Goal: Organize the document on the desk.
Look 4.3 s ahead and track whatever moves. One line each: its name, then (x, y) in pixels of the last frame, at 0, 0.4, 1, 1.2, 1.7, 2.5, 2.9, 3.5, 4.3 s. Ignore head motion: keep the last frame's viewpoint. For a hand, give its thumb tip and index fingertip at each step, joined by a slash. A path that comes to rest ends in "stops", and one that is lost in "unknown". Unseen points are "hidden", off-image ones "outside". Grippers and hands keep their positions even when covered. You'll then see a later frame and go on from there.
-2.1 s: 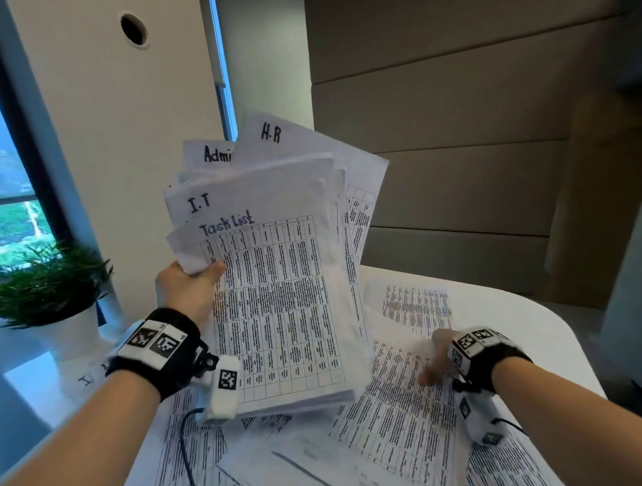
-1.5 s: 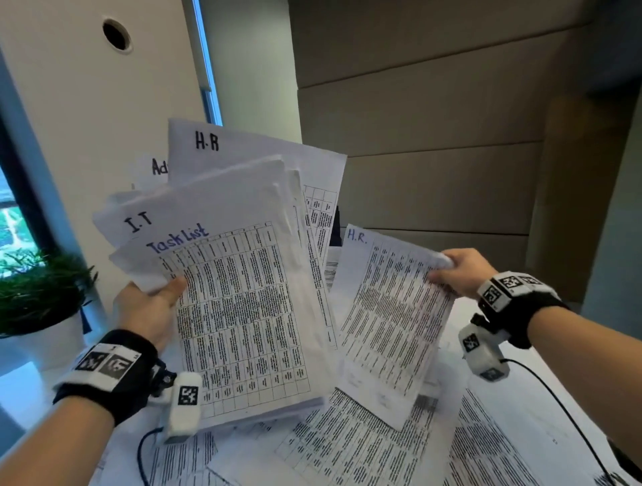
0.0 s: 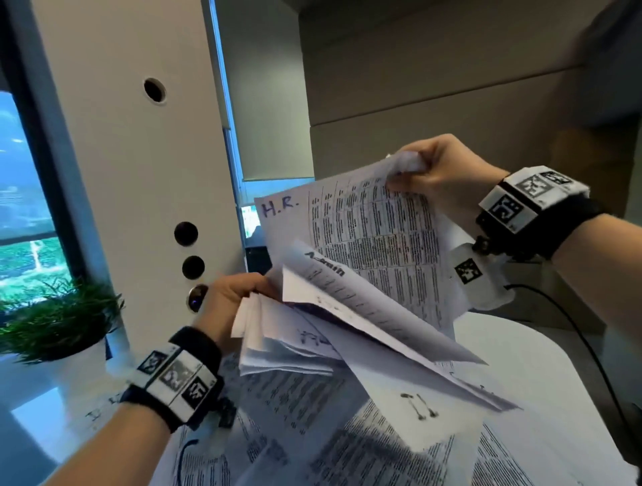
thick paper stack with Task List cover: (306, 366) (291, 342) (313, 316) (316, 331) (313, 295) (329, 358) (327, 304) (330, 318) (319, 317)
sheet labelled H.R. in blue: (366, 240) (413, 222) (317, 189) (275, 186) hidden hidden hidden hidden hidden
left hand: (277, 290)/(285, 286) (238, 291)/(254, 294) (241, 305)/(240, 301) (255, 314)/(249, 307) (260, 294)/(226, 283) (259, 321)/(266, 320) (294, 287)/(271, 270) (301, 259)/(264, 206) (264, 261)/(257, 248)
right hand: (387, 186)/(382, 178) (445, 201)/(443, 197) (392, 221)/(388, 212) (399, 219)/(385, 223) (359, 283)/(367, 263) (364, 301)/(367, 291) (351, 285)/(358, 272) (361, 246)/(376, 187) (353, 279)/(368, 232)

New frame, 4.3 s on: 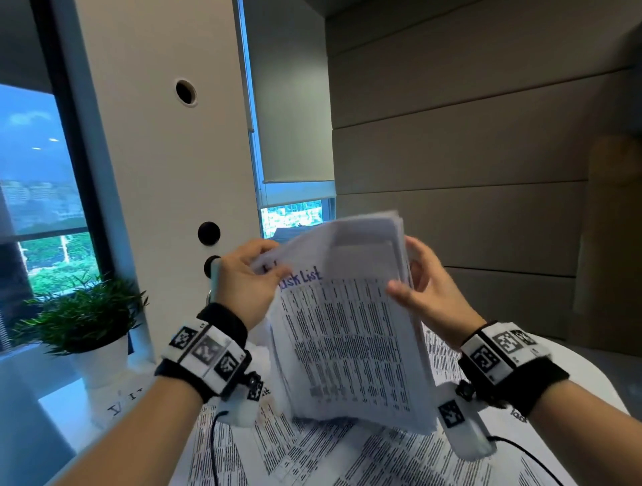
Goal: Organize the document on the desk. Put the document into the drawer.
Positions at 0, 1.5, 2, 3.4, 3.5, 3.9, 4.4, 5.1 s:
thick paper stack with Task List cover: (346, 326) (360, 376) (350, 378) (347, 288) (341, 264) (337, 262) (326, 198) (327, 188)
left hand: (291, 265)/(284, 251) (281, 341)/(278, 334) (276, 338)/(274, 333) (285, 308)/(292, 307) (277, 274)/(281, 277) (278, 258)/(287, 258) (251, 185)/(279, 184) (269, 164)/(295, 182)
right hand: (385, 288)/(398, 239) (418, 313)/(412, 287) (369, 345)/(359, 311) (398, 311)/(397, 304) (393, 273)/(393, 276) (385, 250)/(384, 250) (385, 173)/(383, 175) (385, 149)/(376, 167)

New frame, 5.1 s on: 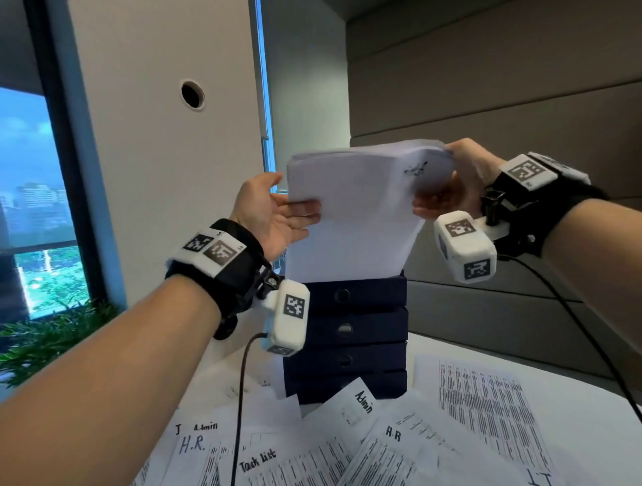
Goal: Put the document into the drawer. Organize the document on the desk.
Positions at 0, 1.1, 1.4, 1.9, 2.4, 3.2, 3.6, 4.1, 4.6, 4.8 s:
thick paper stack with Task List cover: (356, 210) (346, 273) hidden hidden hidden hidden hidden hidden hidden hidden
sheet labelled H.R in black: (381, 461) (381, 461) (381, 461) (381, 461) (381, 461) (381, 461) (360, 454) (352, 428) (328, 452) (320, 464)
left hand: (284, 181)/(316, 202) (297, 261)/(293, 276) (310, 281)/(306, 287) (307, 290)/(301, 269) (314, 302)/(304, 283) outside outside/(321, 463) (328, 483)/(323, 460) (307, 485)/outside outside/(307, 485)
right hand: (431, 162)/(419, 185) (375, 252)/(379, 265) (370, 273)/(373, 276) (381, 286)/(377, 256) (378, 294)/(378, 266) outside outside/(480, 439) outside/(448, 413) outside/(353, 467) outside/(349, 468)

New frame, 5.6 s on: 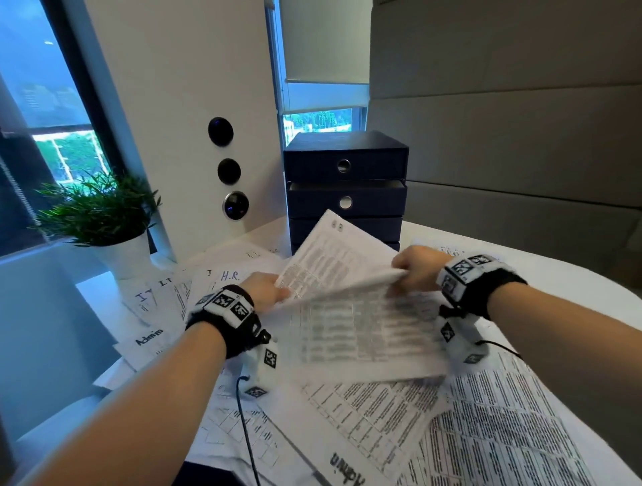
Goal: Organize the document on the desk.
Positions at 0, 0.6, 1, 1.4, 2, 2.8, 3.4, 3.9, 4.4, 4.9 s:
sheet labelled H.R in black: (331, 261) (332, 221) (309, 270) (319, 237) (316, 281) (321, 232) (396, 226) (396, 239) (342, 250) (306, 197)
sheet labelled Admin: (361, 331) (347, 322) (378, 297) (402, 337) (395, 406) (339, 336) (371, 338) (356, 336) (374, 324) (351, 219)
second sheet labelled Admin: (366, 426) (366, 426) (366, 426) (366, 426) (351, 338) (334, 241) (397, 238) (377, 249) hidden hidden
third sheet labelled Admin: (422, 282) (422, 282) (422, 282) (422, 282) (422, 282) (422, 282) (438, 245) (452, 213) (426, 167) (454, 234)
left hand: (287, 291)/(285, 293) (309, 295)/(304, 285) (311, 301)/(312, 289) (295, 276)/(299, 269) (284, 286)/(290, 285) (297, 311)/(299, 297) (336, 313)/(343, 300) (331, 312)/(335, 287) (311, 273)/(311, 269) (323, 222)/(308, 246)
right hand: (387, 295)/(401, 287) (372, 317)/(380, 314) (407, 298)/(422, 301) (434, 309)/(438, 304) (357, 341)/(341, 327) (385, 318)/(385, 324) (455, 293)/(457, 300) (507, 218)/(510, 219) (503, 209)/(503, 206) (413, 292)/(410, 271)

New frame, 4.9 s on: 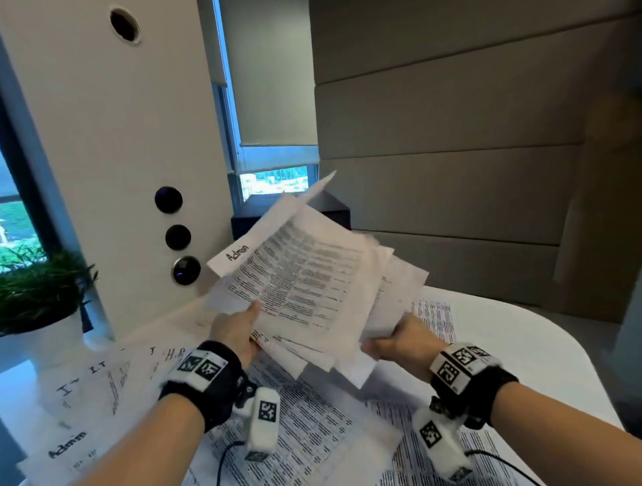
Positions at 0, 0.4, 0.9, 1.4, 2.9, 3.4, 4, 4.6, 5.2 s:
sheet labelled H.R in black: (256, 261) (224, 220) (201, 208) (201, 187) (326, 338) (347, 312) (367, 288) (369, 246) (367, 244)
sheet labelled Admin: (301, 281) (280, 297) (258, 287) (271, 278) (307, 380) (317, 360) (326, 341) (330, 320) (329, 318)
printed sheet labelled I.T: (411, 441) (411, 441) (411, 441) outside (381, 316) (322, 266) (376, 247) hidden hidden
sheet labelled I.T in blue: (433, 319) (433, 319) (433, 319) (433, 319) (433, 319) (433, 319) (433, 319) (425, 321) (423, 307)
left hand: (269, 290)/(258, 313) (254, 321)/(245, 327) (235, 312)/(230, 324) (244, 309)/(238, 310) (272, 299)/(277, 288) unknown
right hand: (363, 354)/(359, 332) (394, 394)/(390, 361) (448, 425)/(437, 343) (474, 453)/(482, 412) (352, 259)/(346, 246) (416, 295)/(412, 286) (415, 267)/(414, 280) (439, 359)/(458, 361) (453, 341)/(457, 341)

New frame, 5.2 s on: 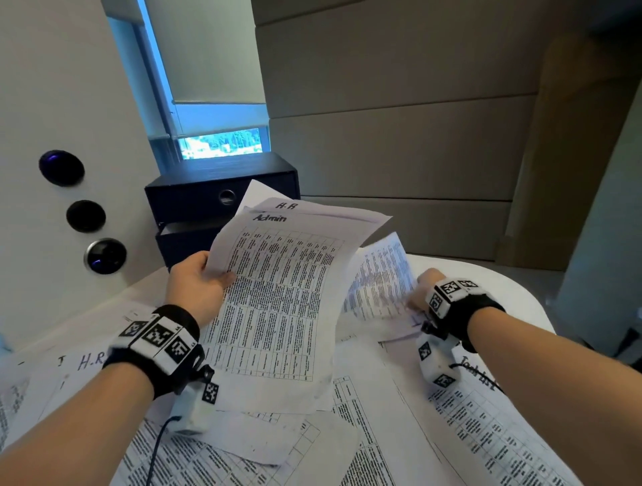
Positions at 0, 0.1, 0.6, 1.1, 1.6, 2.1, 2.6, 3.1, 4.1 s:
sheet labelled H.R in black: (316, 209) (313, 196) (345, 353) (382, 350) (413, 347) (400, 315) (299, 263) (181, 291) hidden
sheet labelled Admin: (276, 301) (278, 299) (251, 397) (343, 316) (332, 330) (310, 333) (266, 350) (163, 407) (266, 411)
sheet labelled I.T in blue: (381, 281) (390, 273) (375, 252) (411, 243) (412, 262) (379, 209) (226, 123) (95, 155) hidden
sheets labelled Task list in black: (487, 431) (487, 431) (487, 431) (487, 431) (487, 431) (501, 413) (492, 332) (395, 188) (234, 220)
left hand: (233, 272)/(231, 258) (235, 271)/(237, 253) (285, 255)/(287, 254) (332, 251)/(344, 258) (334, 263)/(350, 268) (312, 243)/(322, 250) (193, 197)/(204, 207) (59, 224)/(47, 234) (109, 349)/(127, 338)
right hand: (415, 310)/(420, 309) (417, 277)/(421, 281) (369, 219)/(356, 212) (390, 209)/(388, 220) (466, 394)/(465, 348) (477, 327)/(475, 316) (503, 217)/(490, 218) (443, 12)/(422, 26) (351, 105)/(359, 93)

